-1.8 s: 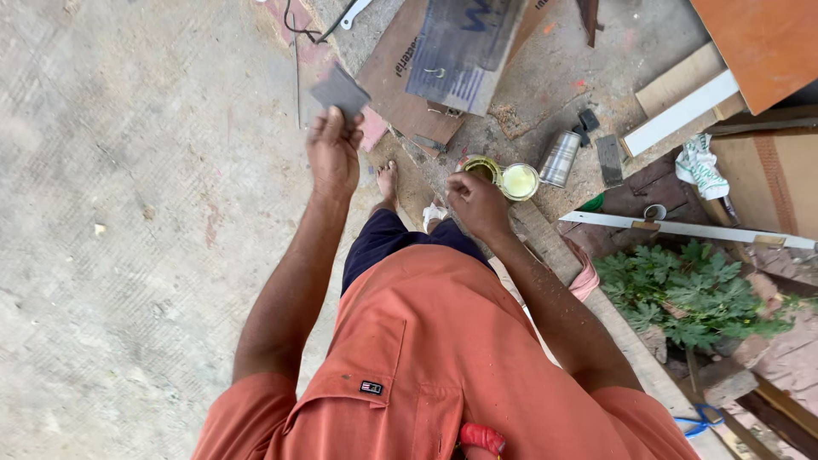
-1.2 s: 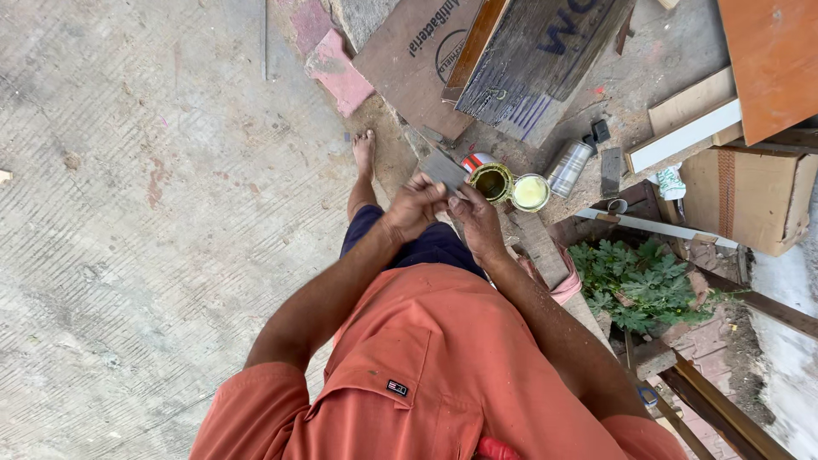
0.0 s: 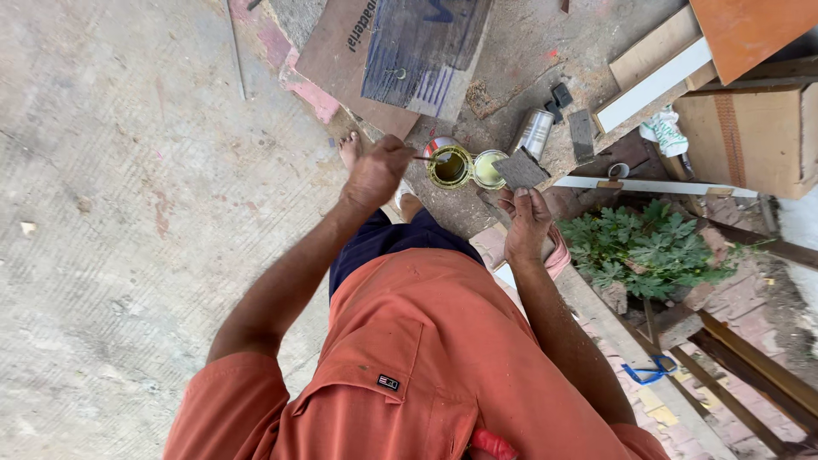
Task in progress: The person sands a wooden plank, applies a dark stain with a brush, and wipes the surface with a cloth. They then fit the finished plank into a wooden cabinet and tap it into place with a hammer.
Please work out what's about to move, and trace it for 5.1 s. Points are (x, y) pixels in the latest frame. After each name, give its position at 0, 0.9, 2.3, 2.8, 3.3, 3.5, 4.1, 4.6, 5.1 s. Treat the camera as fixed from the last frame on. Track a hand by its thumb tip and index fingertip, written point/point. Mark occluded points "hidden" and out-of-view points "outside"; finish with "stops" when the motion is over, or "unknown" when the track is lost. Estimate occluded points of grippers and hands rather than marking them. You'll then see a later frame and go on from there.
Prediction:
small grey square scraper piece: (520, 170) (519, 179) (519, 142) (518, 142) (524, 144) (520, 146) (532, 127) (488, 60) (459, 79)
thin metal spatula strip: (432, 158) (430, 168) (444, 166) (436, 169) (438, 164) (432, 135) (427, 84) (428, 86) (416, 106)
left hand: (407, 158)/(414, 152) (419, 160)/(413, 157) (448, 159)/(445, 144) (437, 155)/(426, 148) (422, 156)/(422, 156) (403, 143)/(402, 136) (398, 106)/(392, 110) (400, 107)/(395, 110) (396, 120)/(392, 123)
right hand: (521, 192)/(515, 185) (520, 196)/(512, 194) (518, 134)/(513, 133) (516, 127)/(511, 125) (519, 139)/(512, 135) (522, 161)/(518, 160) (531, 155)/(521, 150) (504, 83)/(492, 91) (481, 96)/(472, 105)

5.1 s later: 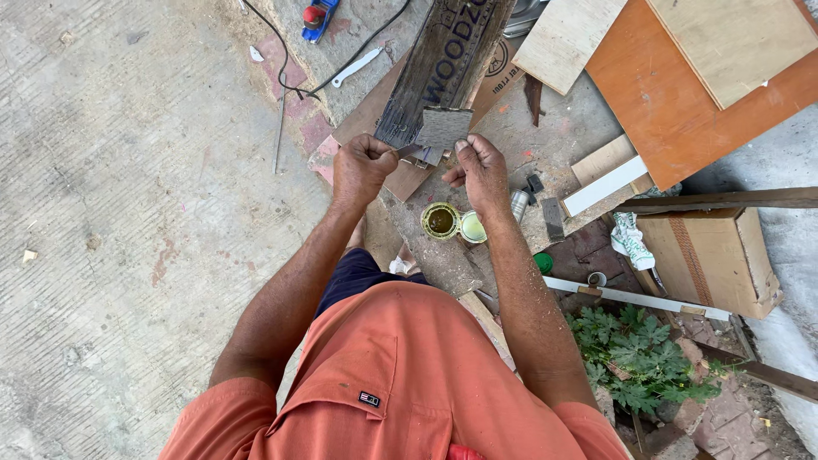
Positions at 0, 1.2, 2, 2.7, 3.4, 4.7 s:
small grey square scraper piece: (444, 128) (449, 137) (483, 134) (451, 211) (371, 142) (385, 76)
thin metal spatula strip: (409, 149) (426, 179) (437, 229) stops
left hand: (390, 155)/(387, 157) (411, 212)/(414, 204) (433, 226)/(432, 226) (424, 244)/(423, 229) (363, 154)/(369, 156) (381, 76)/(385, 83)
right hand: (459, 141)/(452, 150) (467, 149)/(463, 161) (496, 153)/(486, 162) (461, 230)/(452, 236) (465, 168)/(487, 142) (484, 95)/(483, 91)

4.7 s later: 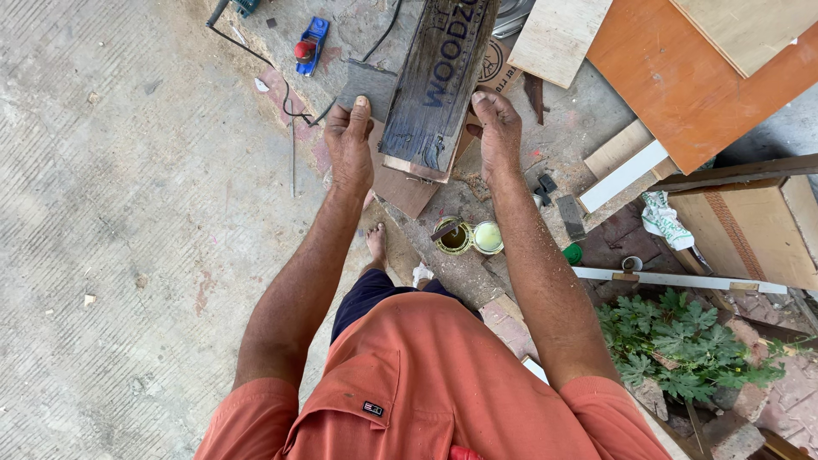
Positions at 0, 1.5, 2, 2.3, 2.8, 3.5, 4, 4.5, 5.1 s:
small grey square scraper piece: (367, 89) (438, 131) (436, 123) (469, 61) (457, 104) (444, 112) (429, 179) (420, 176) (393, 175)
dark WOODZON laminate panel: (438, 70) (458, 72) (462, 72) (460, 72) (463, 76) (447, 70) (438, 72) (433, 80) (432, 83)
left hand: (362, 91)/(368, 96) (425, 132)/(425, 135) (427, 115)/(424, 119) (463, 53)/(461, 53) (455, 68)/(455, 83) (431, 115)/(436, 115) (417, 182)/(418, 181) (408, 169)/(410, 174) (380, 173)/(384, 176)
right hand: (472, 92)/(471, 88) (452, 104)/(477, 69) (453, 105)/(479, 70) (452, 101)/(480, 67) (445, 102)/(480, 62) (463, 55)/(484, 29) (459, 59)/(490, 23) (460, 66)/(493, 23) (466, 66)/(497, 24)

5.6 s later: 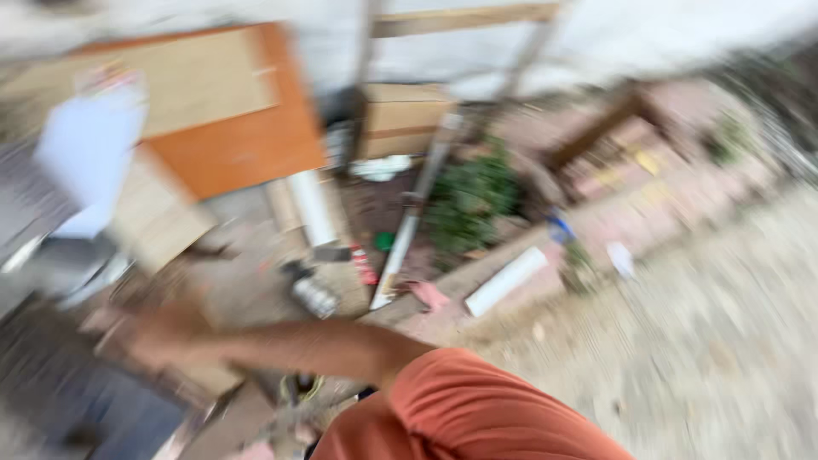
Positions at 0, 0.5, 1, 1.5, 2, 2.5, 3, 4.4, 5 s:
small grey square scraper piece: outside outside outside outside outside outside outside (122, 459) (122, 459)
thin metal spatula strip: (289, 385) (289, 385) (289, 385) (289, 385) (289, 385) (289, 385) (289, 385) (240, 398) (247, 346)
red and white tin can with flip lid: (302, 387) (302, 387) (302, 387) (302, 387) (302, 387) (302, 387) (303, 381) (272, 396) (259, 347)
dark WOODZON laminate panel: (77, 390) (34, 449) outside outside (98, 450) (119, 449) stops
left hand: (65, 396)/(62, 388) (121, 321)/(119, 317) outside outside (119, 456)/(104, 442) outside outside/(235, 458) outside/(232, 449) (197, 404)/(188, 401)
right hand: (82, 355)/(53, 309) (63, 396)/(62, 336) outside/(71, 444) outside outside/(139, 411) (307, 428)/(303, 407) (284, 410)/(302, 357) (271, 425)/(272, 361) (280, 361)/(243, 316)

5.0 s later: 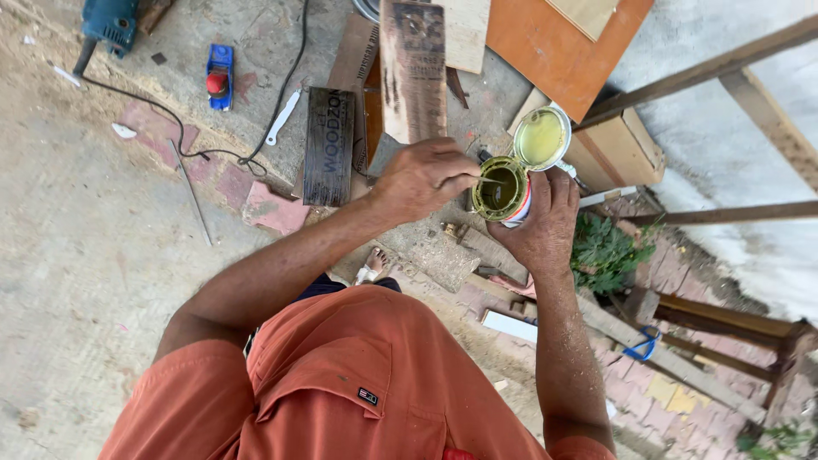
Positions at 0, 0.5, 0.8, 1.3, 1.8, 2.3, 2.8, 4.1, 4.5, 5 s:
thin metal spatula strip: (488, 181) (475, 157) (449, 131) (399, 63) (401, 83) (380, 105) (385, 64) (543, 196) (485, 227) (437, 231)
red and white tin can with flip lid: (502, 192) (478, 153) (465, 130) (484, 121) (480, 134) (465, 148) (468, 156) (490, 241) (468, 234) (440, 229)
left hand: (474, 182)/(473, 174) (454, 152)/(461, 147) (436, 128)/(439, 121) (375, 55)/(376, 54) (373, 96)/(378, 93) (338, 113)/(341, 116) (356, 69)/(353, 64) (505, 201)/(490, 201) (450, 236)/(443, 234) (392, 250)/(387, 241)
right hand: (490, 213)/(532, 165) (470, 184)/(502, 118) (456, 163)/(493, 98) (468, 161)/(515, 98) (460, 174)/(512, 111) (445, 187)/(496, 127) (444, 192)/(497, 136) (450, 266)/(498, 210) (433, 255)/(472, 212) (408, 242)/(439, 204)

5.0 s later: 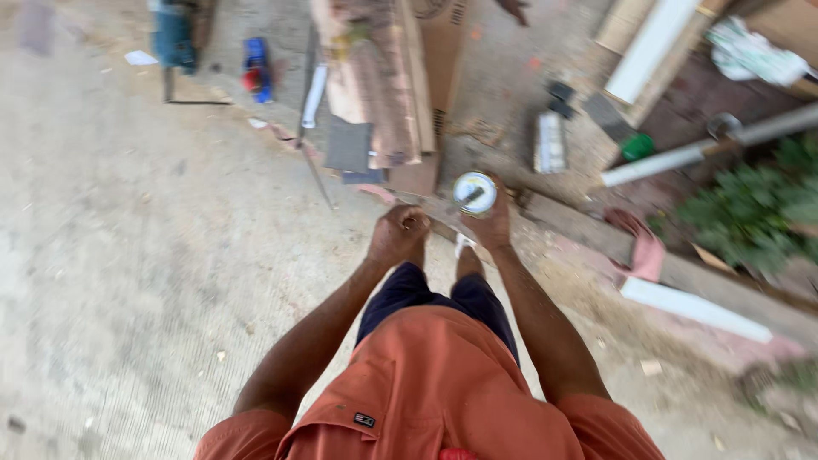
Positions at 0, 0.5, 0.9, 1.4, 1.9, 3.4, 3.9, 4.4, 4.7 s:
small grey square scraper piece: (349, 144) (349, 144) (347, 136) outside outside outside outside outside outside
left hand: (426, 220)/(423, 211) (326, 152)/(313, 142) (355, 138)/(339, 109) outside outside outside outside outside (384, 11)/outside
right hand: (452, 209)/(487, 159) (462, 217)/(496, 167) (501, 243)/(528, 216) (493, 234)/(503, 218) (486, 249)/(497, 232) (490, 249)/(502, 234) (488, 239)/(501, 223) (486, 247)/(498, 232) (482, 247)/(494, 233)

